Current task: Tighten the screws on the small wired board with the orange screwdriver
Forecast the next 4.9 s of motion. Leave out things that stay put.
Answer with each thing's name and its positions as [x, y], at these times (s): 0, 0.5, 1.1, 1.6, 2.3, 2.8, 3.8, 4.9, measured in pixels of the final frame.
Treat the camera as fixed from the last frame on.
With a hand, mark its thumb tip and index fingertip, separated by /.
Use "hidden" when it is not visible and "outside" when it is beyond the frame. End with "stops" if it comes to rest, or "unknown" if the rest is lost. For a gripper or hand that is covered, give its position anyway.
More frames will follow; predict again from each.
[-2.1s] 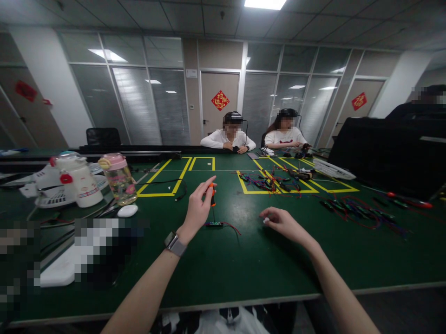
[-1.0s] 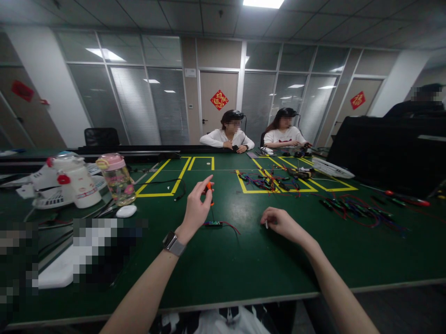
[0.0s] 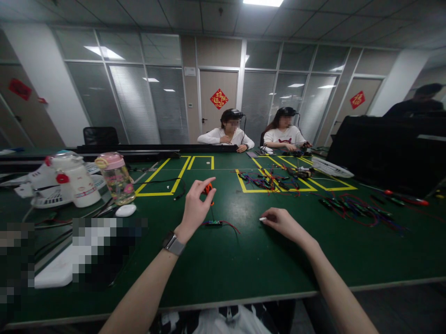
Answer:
right hand: [263, 220]/[261, 220] [266, 224]/[262, 221] [283, 195]/[296, 185] [302, 188]/[326, 176] [300, 189]/[307, 178] [301, 190]/[312, 180] [297, 193]/[300, 186] [297, 193]/[298, 188]

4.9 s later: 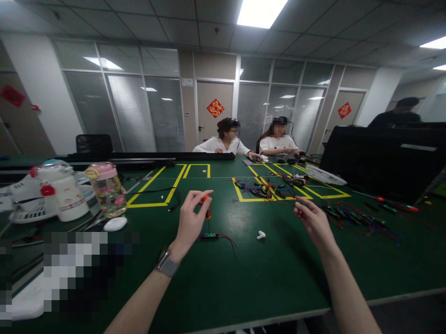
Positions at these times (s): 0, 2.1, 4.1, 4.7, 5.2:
white wireless earbud: [261, 235] [261, 235] [261, 235] [256, 239] [251, 241]
right hand: [293, 203]/[294, 198] [384, 221]/[383, 209] [361, 214]/[363, 223] [259, 234]/[260, 238] [254, 240]/[253, 238]

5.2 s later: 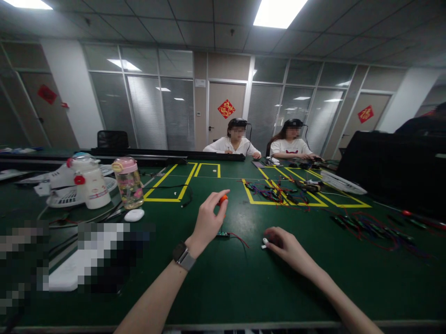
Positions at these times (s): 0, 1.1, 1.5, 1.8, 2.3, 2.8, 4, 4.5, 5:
white wireless earbud: [265, 243] [288, 247] [292, 247] stops
right hand: [266, 242]/[264, 240] [281, 233]/[277, 230] [221, 238]/[220, 228] [222, 238]/[220, 234] stops

